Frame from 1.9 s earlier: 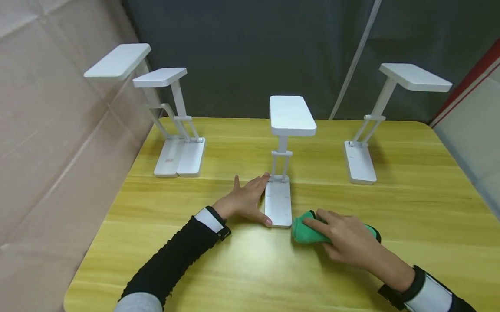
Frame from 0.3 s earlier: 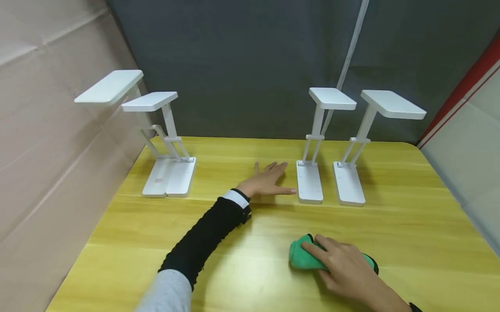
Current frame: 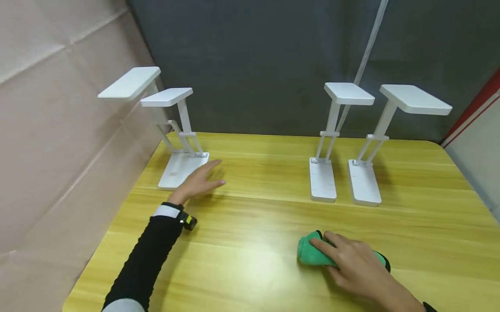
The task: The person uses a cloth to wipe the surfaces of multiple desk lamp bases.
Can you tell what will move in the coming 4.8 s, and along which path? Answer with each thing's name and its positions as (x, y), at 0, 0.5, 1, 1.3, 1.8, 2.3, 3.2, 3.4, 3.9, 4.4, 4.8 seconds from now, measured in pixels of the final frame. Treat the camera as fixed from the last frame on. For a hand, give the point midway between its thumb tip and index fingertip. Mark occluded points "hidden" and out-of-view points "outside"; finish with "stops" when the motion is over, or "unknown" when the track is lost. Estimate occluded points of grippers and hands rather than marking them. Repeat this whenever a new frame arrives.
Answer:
green cloth: (314, 251) (308, 252) (307, 252) (311, 250) (298, 220) (285, 206) (289, 230) (273, 207) (269, 232) (277, 228) (300, 222)
small white desk lamp: (187, 134) (190, 133) (224, 151) (260, 174) (274, 184) stops
left hand: (226, 171) (195, 170) (229, 191) (257, 217) (270, 225) (268, 221) (266, 223) unknown
right hand: (323, 255) (316, 255) (315, 255) (319, 253) (303, 222) (291, 211) (294, 234) (282, 212) (279, 234) (282, 228) (269, 208)

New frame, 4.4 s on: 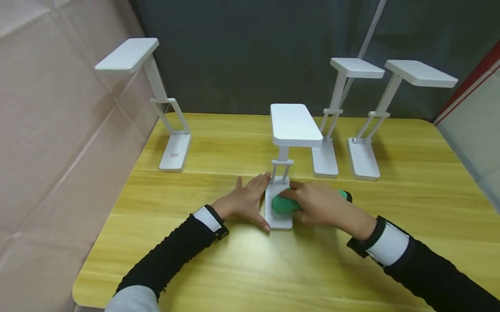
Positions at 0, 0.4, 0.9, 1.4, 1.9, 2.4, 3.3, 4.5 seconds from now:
green cloth: (287, 205) (308, 200) (312, 209) (299, 196) (295, 182) (300, 219) (297, 198) (273, 235)
right hand: (291, 206) (276, 187) (281, 210) (304, 199) (301, 186) (306, 218) (304, 200) (279, 236)

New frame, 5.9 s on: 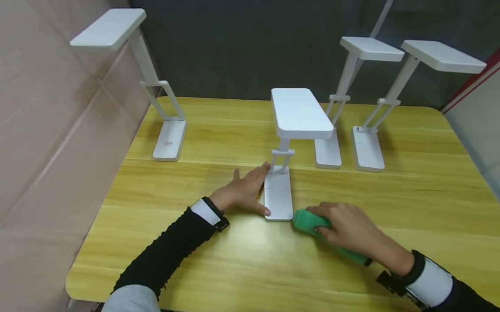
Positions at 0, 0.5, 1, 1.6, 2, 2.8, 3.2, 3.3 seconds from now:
green cloth: (312, 224) (270, 183) (285, 223) (303, 175) (299, 193) (306, 231) (312, 227) hidden
small white desk lamp: (284, 152) (284, 152) (284, 152) (284, 152) (284, 152) (285, 153) (288, 132) hidden
right hand: (312, 218) (276, 185) (290, 222) (313, 177) (304, 196) (313, 229) (318, 227) unknown

